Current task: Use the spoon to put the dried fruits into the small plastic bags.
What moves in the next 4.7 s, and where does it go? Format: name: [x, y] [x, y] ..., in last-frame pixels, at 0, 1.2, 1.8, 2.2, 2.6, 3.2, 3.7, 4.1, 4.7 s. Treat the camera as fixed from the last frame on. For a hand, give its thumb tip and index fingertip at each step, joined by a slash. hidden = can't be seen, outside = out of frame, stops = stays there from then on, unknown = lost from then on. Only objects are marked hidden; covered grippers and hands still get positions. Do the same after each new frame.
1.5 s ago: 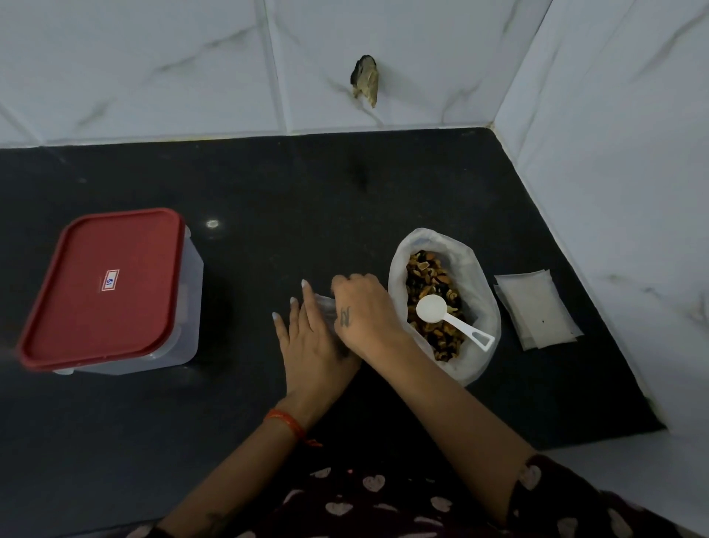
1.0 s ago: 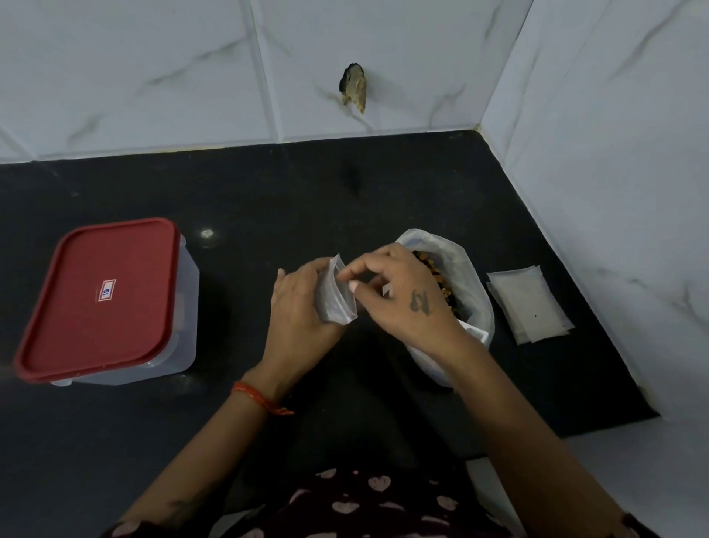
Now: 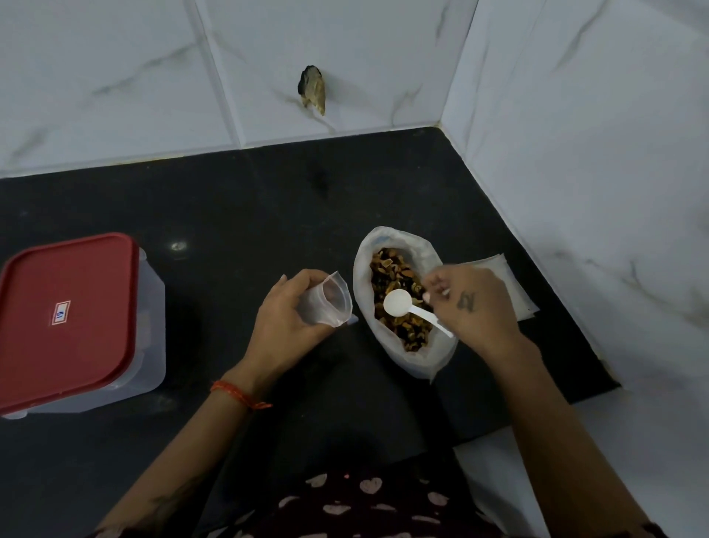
white plastic measuring spoon: [414, 310] [419, 285] [417, 287] [413, 294] [413, 293] [404, 294] [421, 289] [431, 274] [398, 275]
small clear zip bag: [327, 303] [351, 307] [352, 309] [352, 309] [354, 308] [357, 307] [355, 299] [368, 280] [368, 280]
left hand: [357, 321]/[338, 280] [381, 323]/[361, 287] [380, 324]/[363, 289] [380, 325]/[365, 289] [381, 326]/[366, 288] [386, 327]/[370, 290] [384, 319]/[366, 277] [406, 304]/[378, 257] [404, 293]/[391, 257]
right hand: [423, 291]/[418, 278] [414, 286]/[416, 287] [414, 288]/[415, 291] [418, 290]/[415, 295] [420, 284]/[421, 290] [411, 290]/[406, 296] [425, 290]/[421, 286] [435, 276]/[430, 272] [412, 272]/[414, 274]

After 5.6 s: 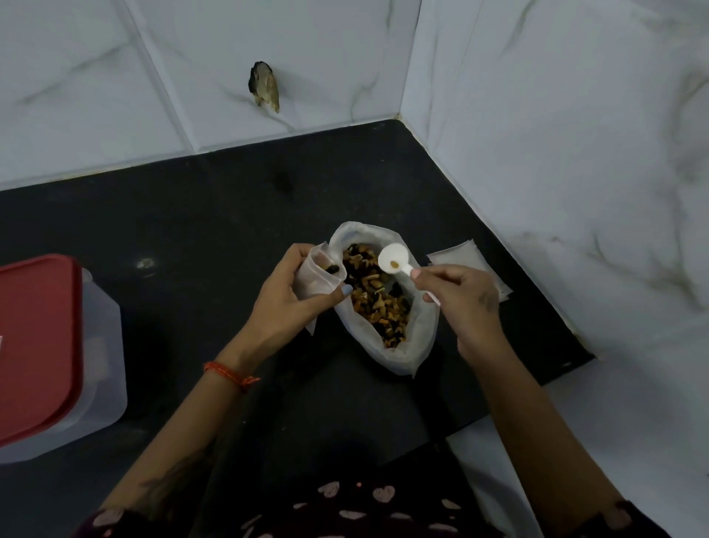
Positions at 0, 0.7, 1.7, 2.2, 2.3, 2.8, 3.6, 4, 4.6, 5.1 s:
white plastic measuring spoon: [407, 268] [383, 282] [380, 281] [377, 285] [375, 285] [385, 280] [352, 279] [355, 266] [405, 277] [389, 291]
small clear zip bag: [318, 277] [328, 296] [333, 294] [334, 293] [335, 293] [333, 296] [324, 287] [326, 281] [302, 275] [321, 300]
left hand: [350, 290]/[334, 253] [353, 304]/[345, 274] [358, 306]/[352, 274] [360, 304]/[353, 272] [360, 304]/[353, 271] [358, 306]/[350, 275] [366, 298]/[349, 261] [355, 299]/[345, 252] [343, 293]/[323, 252] [348, 311]/[338, 276]
right hand: [411, 271]/[412, 270] [388, 278]/[382, 273] [383, 281]/[383, 282] [381, 285]/[381, 286] [380, 285]/[380, 287] [390, 280]/[386, 277] [376, 281]/[372, 275] [380, 269]/[376, 257] [409, 283]/[407, 276] [390, 288]/[387, 283]

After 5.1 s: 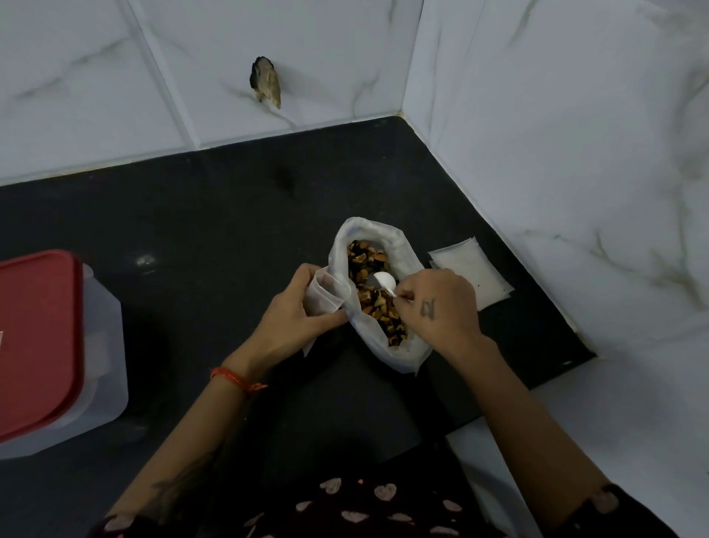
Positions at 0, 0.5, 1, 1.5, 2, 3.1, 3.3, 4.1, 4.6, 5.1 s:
white plastic measuring spoon: [391, 288] [391, 295] [388, 293] [385, 297] [389, 293] [354, 270] [360, 262] [381, 291] stops
small clear zip bag: [322, 297] [330, 299] [329, 301] [335, 304] [335, 303] [324, 282] [326, 281] [325, 278] [328, 285] [328, 295]
left hand: [350, 308]/[340, 273] [353, 313]/[343, 278] [355, 313]/[344, 279] [359, 316]/[348, 281] [360, 316]/[348, 280] [356, 291]/[344, 252] [355, 290]/[346, 251] [364, 295]/[336, 251] [346, 293]/[325, 253] [324, 268]/[331, 261]
right hand: [392, 285]/[388, 281] [392, 296]/[388, 296] [391, 291]/[388, 293] [386, 296]/[385, 298] [395, 293]/[391, 290] [383, 268]/[375, 264] [384, 264]/[378, 254] [375, 274]/[384, 260] [358, 270]/[348, 268] [337, 263]/[337, 264]

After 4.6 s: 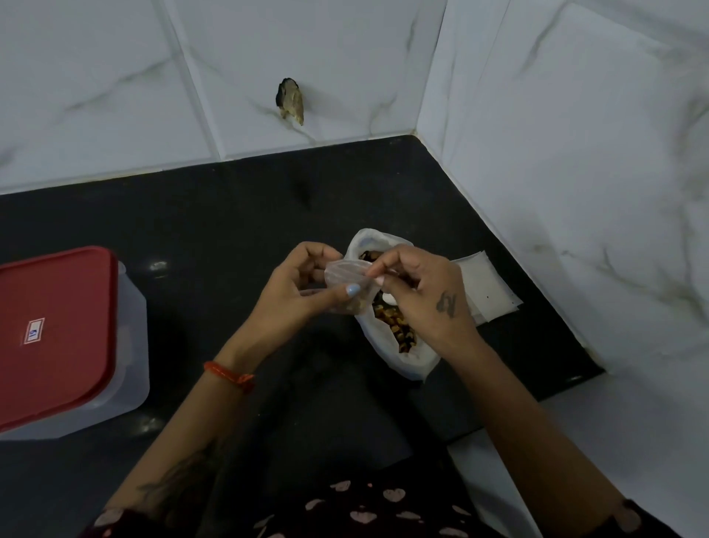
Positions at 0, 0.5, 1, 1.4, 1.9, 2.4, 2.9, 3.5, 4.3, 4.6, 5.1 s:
small clear zip bag: [348, 285] [348, 293] [344, 300] [332, 298] [298, 295] [250, 298] [226, 269] [217, 265] stops
left hand: [362, 295]/[344, 258] [343, 271]/[349, 265] [330, 269]/[337, 273] [311, 265]/[323, 262] [275, 265]/[284, 264] [220, 271]/[232, 273] [185, 247]/[188, 251] [182, 251]/[182, 255] [255, 219]/[238, 205] [356, 225]/[340, 202] [499, 264]/[483, 236]
right hand: [374, 274]/[365, 271] [355, 267]/[354, 268] [361, 269]/[364, 273] [349, 278]/[346, 264] [320, 259]/[315, 262] [261, 262]/[258, 263] [236, 239]/[234, 242] [225, 234]/[231, 233] [269, 216]/[280, 191] [373, 227]/[381, 199] [502, 274]/[521, 260]

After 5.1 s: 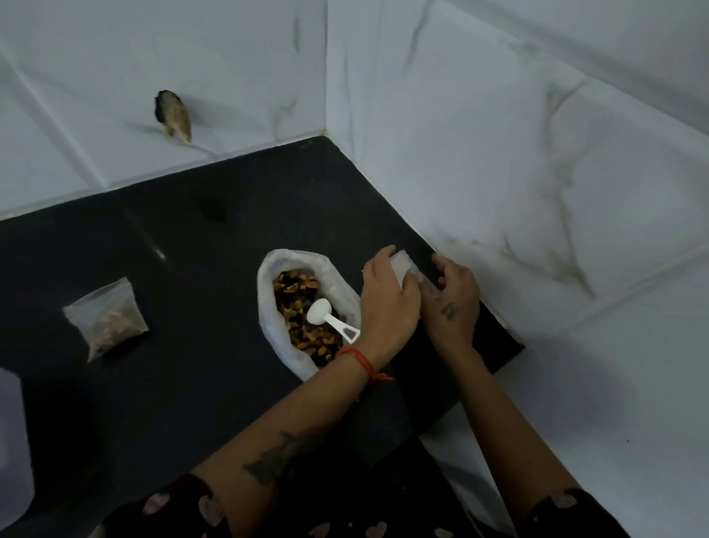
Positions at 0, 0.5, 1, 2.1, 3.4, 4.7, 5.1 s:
small clear zip bag: [403, 268] [400, 277] [403, 277] [313, 257] [256, 312] [255, 352] [261, 354]
left hand: [410, 267]/[393, 240] [407, 288]/[385, 262] [408, 283]/[387, 260] [363, 245]/[339, 244] [288, 321]/[264, 281] [290, 362]/[263, 330] [298, 361]/[269, 332]
right hand: [418, 273]/[435, 256] [402, 290]/[421, 281] [422, 272]/[426, 273] [327, 286]/[324, 267] [241, 313]/[245, 294] [326, 319]/[323, 315] [330, 334]/[327, 330]

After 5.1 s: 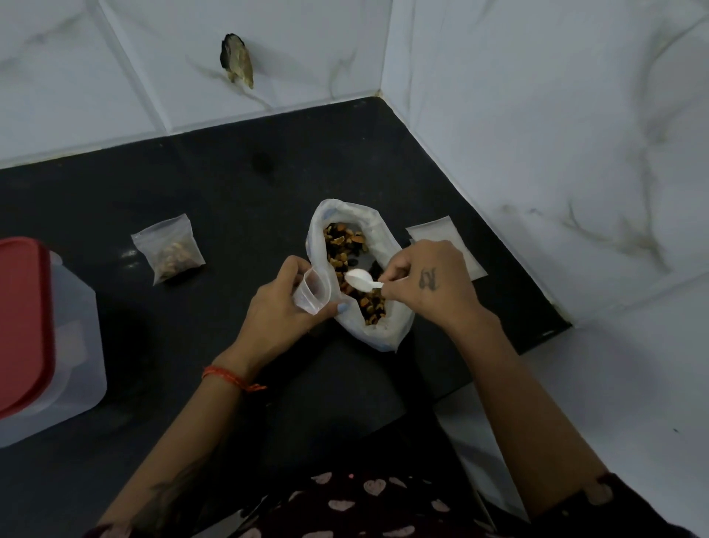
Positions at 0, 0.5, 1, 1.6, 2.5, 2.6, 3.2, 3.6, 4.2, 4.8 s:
white plastic measuring spoon: [372, 284] [374, 273] [366, 280] [371, 288] [373, 278] [374, 275] [353, 259] [334, 269] [343, 249] [355, 256]
small clear zip bag: [311, 293] [312, 294] [313, 294] [314, 294] [314, 289] [312, 288] [310, 273] [312, 274] [313, 270] [307, 283]
left hand: [346, 302]/[320, 274] [344, 302]/[321, 275] [346, 301]/[321, 275] [347, 300]/[322, 274] [350, 300]/[324, 275] [349, 299]/[323, 272] [357, 277]/[323, 253] [350, 277]/[328, 252] [344, 279]/[327, 246] [338, 276]/[314, 260]
right hand: [378, 283]/[374, 279] [380, 277]/[375, 273] [371, 284]/[363, 288] [378, 289]/[371, 283] [387, 280]/[376, 274] [391, 279]/[381, 271] [369, 263]/[357, 255] [355, 274]/[354, 272] [358, 263]/[356, 255] [362, 258]/[359, 255]

